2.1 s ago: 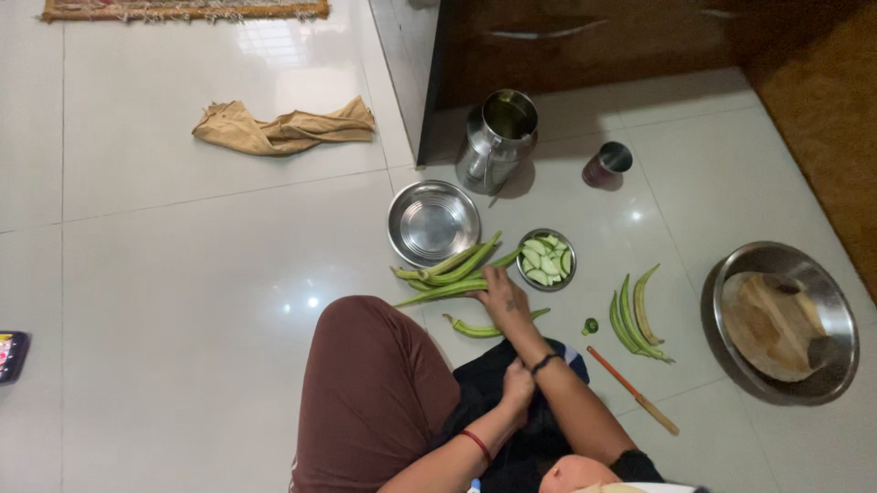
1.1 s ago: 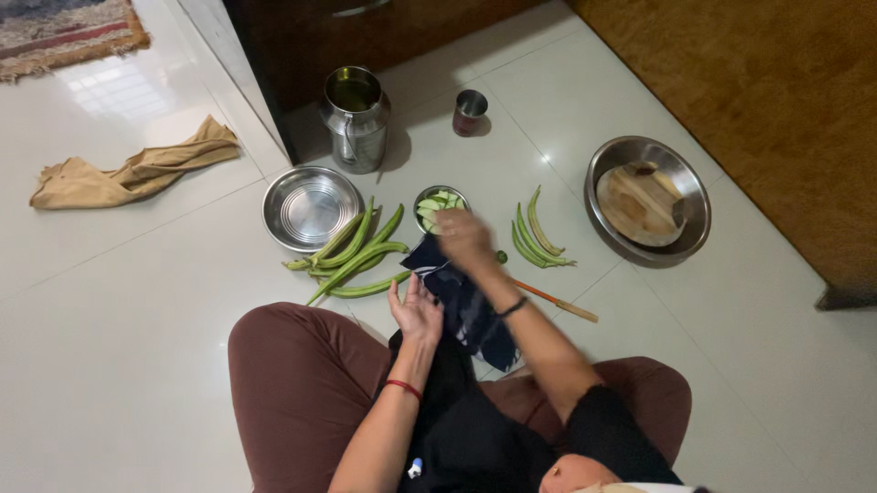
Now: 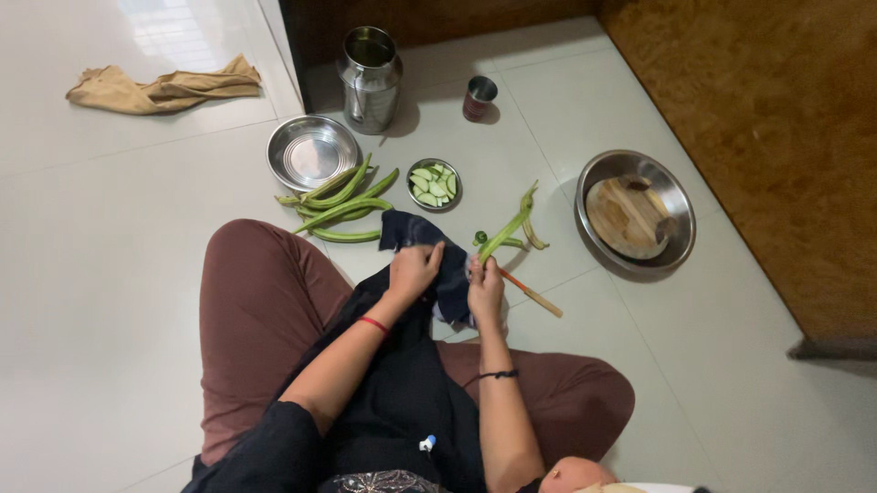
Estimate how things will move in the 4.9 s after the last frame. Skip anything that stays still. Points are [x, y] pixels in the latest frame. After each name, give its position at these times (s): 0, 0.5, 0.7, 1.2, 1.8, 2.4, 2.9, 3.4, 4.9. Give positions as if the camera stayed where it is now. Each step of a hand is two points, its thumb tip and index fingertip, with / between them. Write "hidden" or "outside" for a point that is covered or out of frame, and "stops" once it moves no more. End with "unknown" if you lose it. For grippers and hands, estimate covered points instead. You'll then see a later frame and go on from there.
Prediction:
navy cloth with white pattern: [438, 263] [460, 255] [462, 253] [460, 259] [460, 261] [441, 258] [458, 271] [450, 284] [440, 264]
long green okra pod: [504, 233] [462, 226] [452, 230] [436, 247] [431, 257] [473, 280] [451, 230] [473, 229] hidden
left hand: [444, 246]/[432, 263] [448, 254]/[455, 253] [456, 261]/[461, 258] [442, 252]/[443, 262] [439, 250]/[435, 265] [410, 230]/[437, 242] [445, 261]/[452, 263] [444, 259]/[454, 275] [422, 254]/[438, 251]
right hand: [477, 262]/[474, 260] [460, 271]/[464, 266] [454, 274]/[456, 266] [431, 292]/[441, 287] [433, 297]/[440, 303] [472, 325]/[477, 320] [448, 299]/[449, 293] [458, 241]/[456, 237] [512, 247]/[515, 252]

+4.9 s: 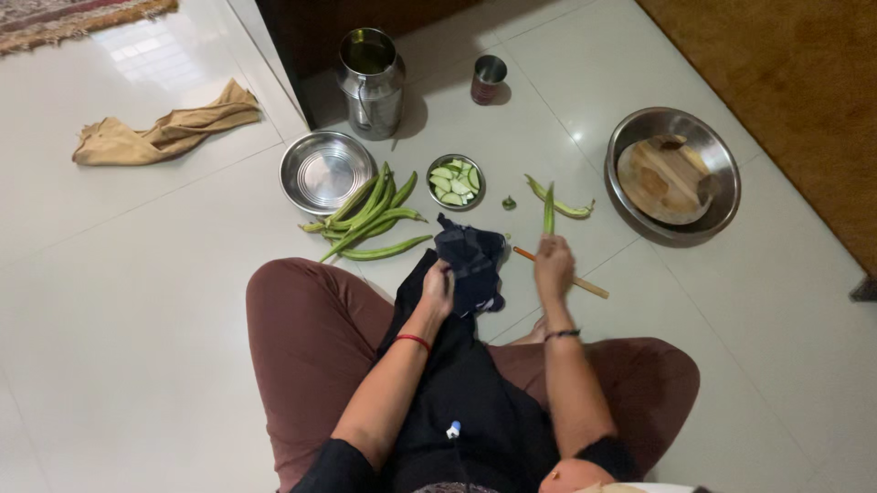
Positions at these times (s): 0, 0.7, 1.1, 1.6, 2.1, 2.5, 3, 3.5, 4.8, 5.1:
navy cloth with white pattern: [471, 264] [472, 256] [468, 258] [472, 262] [470, 279] [473, 276] [482, 272] [474, 285] [484, 267] [482, 270]
green okra pod: [548, 216] [455, 281] [457, 311] [476, 261] [482, 266] [496, 273] [507, 267] [428, 210] [402, 241] [402, 241]
pale yellowish okra pod: [562, 207] [562, 207] [562, 207] [562, 207] [562, 207] [562, 207] [562, 207] [562, 207] [479, 280] [478, 291]
left hand: [451, 258]/[467, 252] [457, 254]/[460, 265] [438, 236]/[447, 249] [467, 270]/[473, 274] [463, 279]/[474, 280] [470, 289]/[474, 293] [486, 289]/[486, 299] [492, 277]/[494, 276] [464, 257]/[470, 265] [461, 262]/[471, 267]
right hand: [545, 236]/[547, 239] [459, 298]/[466, 302] [454, 328]/[466, 335] [474, 296]/[476, 289] [490, 253]/[487, 247] [500, 249]/[492, 246] [521, 243]/[514, 238] [469, 200]/[469, 187] [467, 298]/[475, 302] [466, 311]/[472, 314]

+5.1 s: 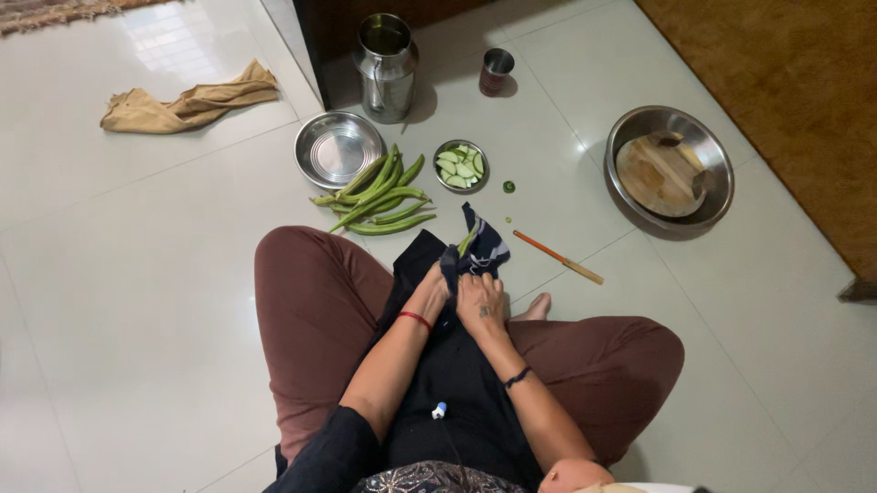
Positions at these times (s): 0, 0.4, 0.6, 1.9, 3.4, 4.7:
navy cloth with white pattern: [478, 249] [479, 253] [472, 259] [482, 271] [505, 283] [505, 283]
bunch of green okra pods: [374, 196] [374, 196] [374, 196] [374, 196] [414, 217] [408, 194]
curved green okra pod: [391, 227] [391, 227] [391, 227] [391, 227] [421, 248] hidden
pale yellowish okra pod: [466, 244] [458, 272] [462, 303] [505, 228] [535, 274] [561, 188]
left hand: [459, 242]/[467, 247] [457, 247]/[467, 248] [447, 231]/[454, 235] [480, 249]/[492, 253] [409, 234]/[390, 205] [399, 231]/[385, 189]
right hand: [459, 283]/[465, 287] [460, 304]/[468, 308] [478, 321]/[479, 325] [510, 226]/[502, 222] [523, 240]/[519, 253] [534, 213]/[533, 208]

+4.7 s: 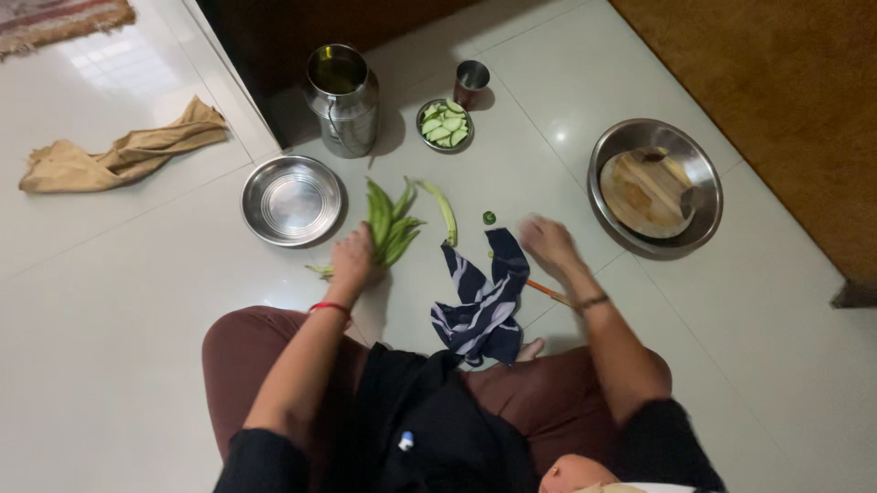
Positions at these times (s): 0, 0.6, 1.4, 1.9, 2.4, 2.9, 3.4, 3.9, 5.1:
navy cloth with white pattern: [482, 312] [482, 312] [482, 312] [542, 315] [558, 307] [541, 295] [535, 290] [585, 311] [572, 293]
knife with orange blade: [555, 294] [613, 286] [614, 239] [591, 239] [551, 239] [502, 262] [576, 258] [600, 242] [452, 262]
empty shallow steel plate: [292, 201] [292, 201] [385, 249] [369, 244] stops
bunch of green okra pods: [385, 230] [491, 207] stops
long green okra pod: hidden hidden hidden [448, 219] [438, 190] [428, 210] [518, 269] [450, 243] [377, 250]
left hand: [380, 265]/[361, 222] [453, 232]/[462, 209] [441, 265]/[440, 260] [452, 231]/[449, 228] [422, 212]/[419, 216] [437, 262]/[437, 247] [504, 293]/[498, 282] [468, 261]/[467, 275] [422, 271]/[416, 263]
right hand: [521, 237]/[520, 232] [626, 292]/[633, 291] [605, 264]/[612, 265] [579, 262]/[577, 263] [537, 261]/[545, 253] [499, 285]/[501, 283] [568, 274]/[578, 274] [598, 268]/[593, 260] [450, 277]/[448, 273]

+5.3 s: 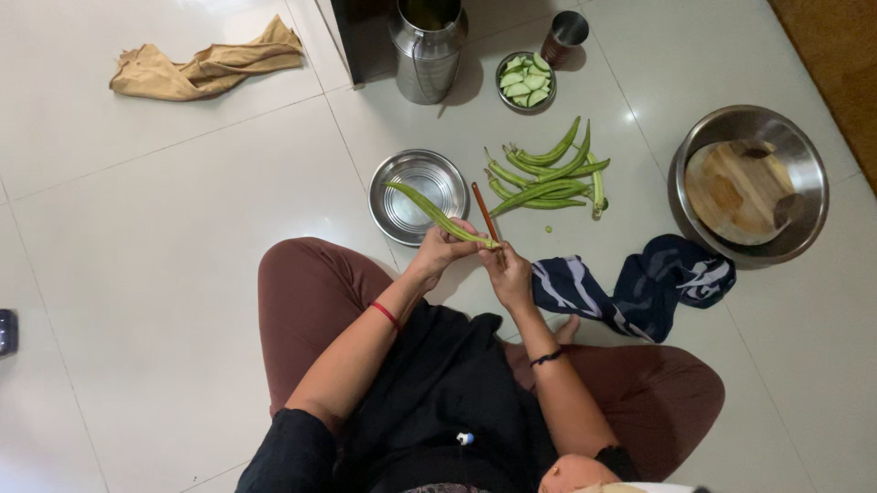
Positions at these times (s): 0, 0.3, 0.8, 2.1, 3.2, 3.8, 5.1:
knife with orange blade: [492, 233] [495, 233] [494, 237] [541, 221] [520, 239] [543, 235] [530, 224]
long green okra pod: [437, 215] [437, 210] [438, 214] [506, 233] [448, 232] [479, 247] [481, 240]
left hand: [477, 244]/[473, 233] [480, 247]/[476, 235] [483, 245]/[476, 236] [462, 259]/[473, 237] [478, 245]/[478, 232] [491, 255]/[494, 233] [498, 248]/[498, 229]
right hand: [484, 250]/[491, 247] [487, 248]/[488, 243] [491, 247]/[488, 244] [539, 232]/[529, 249] [531, 235]/[513, 254] [522, 248]/[539, 241] [522, 236]/[532, 237]

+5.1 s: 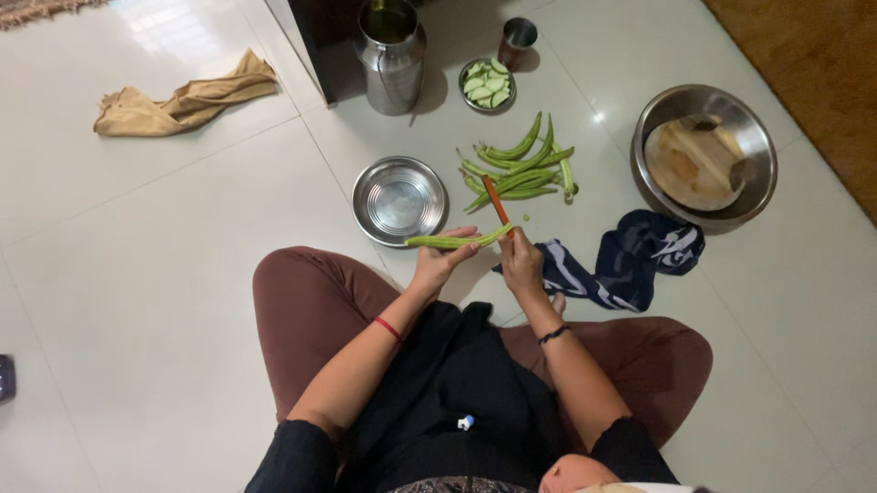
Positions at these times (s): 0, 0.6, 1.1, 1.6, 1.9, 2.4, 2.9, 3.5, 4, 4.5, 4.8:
knife with orange blade: [504, 222] [488, 235] [486, 226] [496, 223] [491, 221] [484, 224] [472, 226] [453, 240] [449, 244] [444, 262] [444, 272]
long green okra pod: [459, 241] [459, 250] [465, 241] [483, 234] [486, 229] [487, 229] [490, 227] [469, 231] [468, 224] [472, 220] [452, 219]
left hand: [475, 247]/[474, 229] [473, 251]/[471, 236] [479, 241]/[478, 227] [462, 238]/[465, 230] [469, 239]/[470, 228] [472, 238]/[471, 228] [474, 240]/[472, 227] [423, 220]/[475, 223] [421, 220]/[472, 219] [432, 213]/[474, 210] [452, 220]/[455, 201]
right hand: [498, 234]/[508, 235] [483, 249]/[489, 247] [485, 243]/[483, 237] [486, 240]/[495, 241] [482, 238]/[490, 234] [480, 239]/[483, 237] [475, 247]/[476, 236] [436, 283]/[461, 243] [437, 277]/[458, 251] [447, 274]/[454, 279] [444, 283]/[453, 286]

